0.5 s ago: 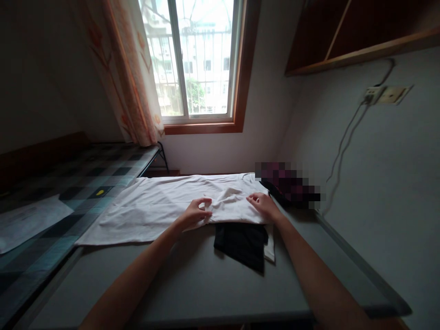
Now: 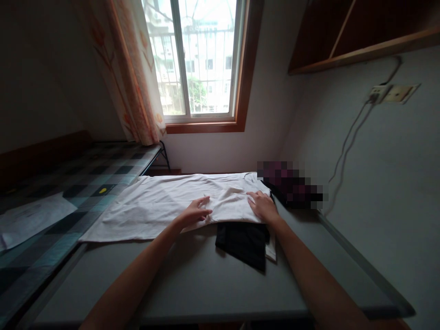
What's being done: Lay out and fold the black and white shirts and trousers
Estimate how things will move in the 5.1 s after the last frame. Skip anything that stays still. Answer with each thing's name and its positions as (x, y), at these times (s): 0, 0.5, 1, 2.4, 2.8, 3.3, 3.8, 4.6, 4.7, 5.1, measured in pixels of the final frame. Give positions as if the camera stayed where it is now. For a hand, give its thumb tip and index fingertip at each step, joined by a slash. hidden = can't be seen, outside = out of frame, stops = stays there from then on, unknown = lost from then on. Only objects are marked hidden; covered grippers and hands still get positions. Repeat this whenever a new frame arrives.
left hand: (212, 212)/(211, 198) (211, 211)/(209, 200) (209, 207)/(209, 200) (211, 224)/(215, 221) (205, 224)/(210, 225) (208, 226)/(214, 228) (210, 232)/(218, 227) (210, 232)/(214, 224) (211, 219)/(211, 218) (213, 215)/(213, 204)
right hand: (249, 200)/(247, 195) (248, 198)/(247, 194) (243, 200)/(241, 196) (260, 208)/(257, 197) (264, 211)/(261, 203) (264, 207)/(264, 203) (236, 206)/(236, 208) (237, 205)/(237, 208) (237, 203)/(235, 204) (232, 208)/(232, 199)

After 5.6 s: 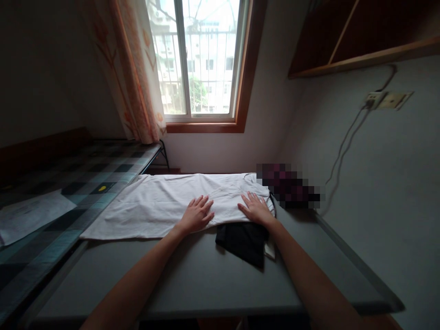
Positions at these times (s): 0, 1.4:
left hand: (213, 214)/(214, 202) (122, 239)/(133, 219)
right hand: (238, 204)/(242, 195) (259, 221)/(255, 212)

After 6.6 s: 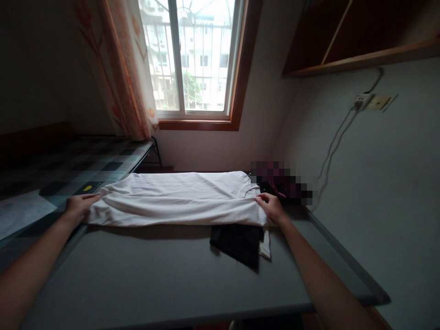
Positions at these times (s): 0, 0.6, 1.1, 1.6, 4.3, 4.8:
left hand: (104, 195)/(99, 196) (90, 207)/(78, 216) (107, 202)/(110, 196) (125, 199)/(121, 201) unknown

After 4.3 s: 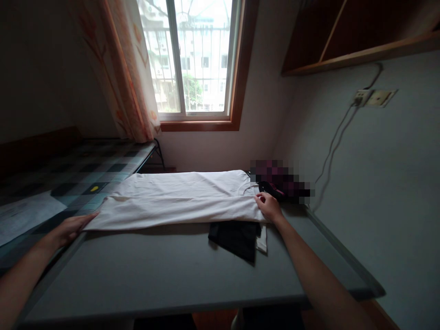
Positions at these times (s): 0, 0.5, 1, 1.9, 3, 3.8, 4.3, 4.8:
white T-shirt: (184, 196) (183, 196) (183, 196) (184, 197) (184, 198) (183, 199) (185, 209) (184, 209)
right hand: (256, 197)/(256, 198) (255, 197)/(255, 198) (255, 196)/(255, 198) (225, 213)/(223, 200) (272, 222)/(261, 212) (279, 211)/(268, 210) (282, 233)/(275, 234) (258, 212)/(269, 219)

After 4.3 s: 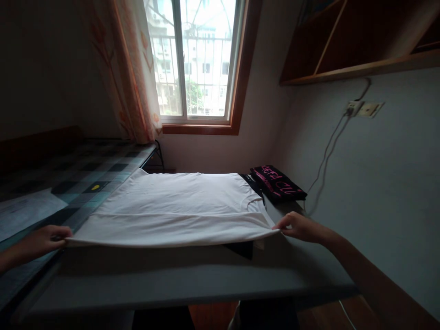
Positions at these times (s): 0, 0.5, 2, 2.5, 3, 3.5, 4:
left hand: (79, 235)/(70, 247) (109, 210)/(102, 217) (171, 194)/(169, 200) stops
right hand: (279, 231)/(273, 232) (256, 211)/(267, 218) (228, 172)/(229, 175) (228, 166)/(227, 164) (221, 179)/(223, 180) (211, 170)/(211, 172) (215, 189)/(211, 188)

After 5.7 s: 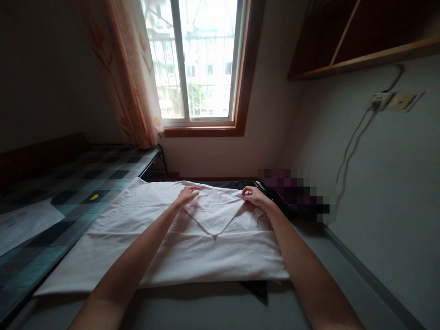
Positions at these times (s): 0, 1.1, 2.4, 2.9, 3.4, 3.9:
left hand: (198, 193)/(201, 189) (204, 189)/(206, 183) (207, 191)/(205, 182) (201, 198)/(202, 184) (202, 192)/(201, 185) (183, 187)/(184, 183)
right hand: (244, 200)/(241, 196) (245, 189)/(242, 187) (241, 189)/(242, 183) (237, 199)/(234, 195) (242, 193)/(242, 193) (239, 194)/(237, 192)

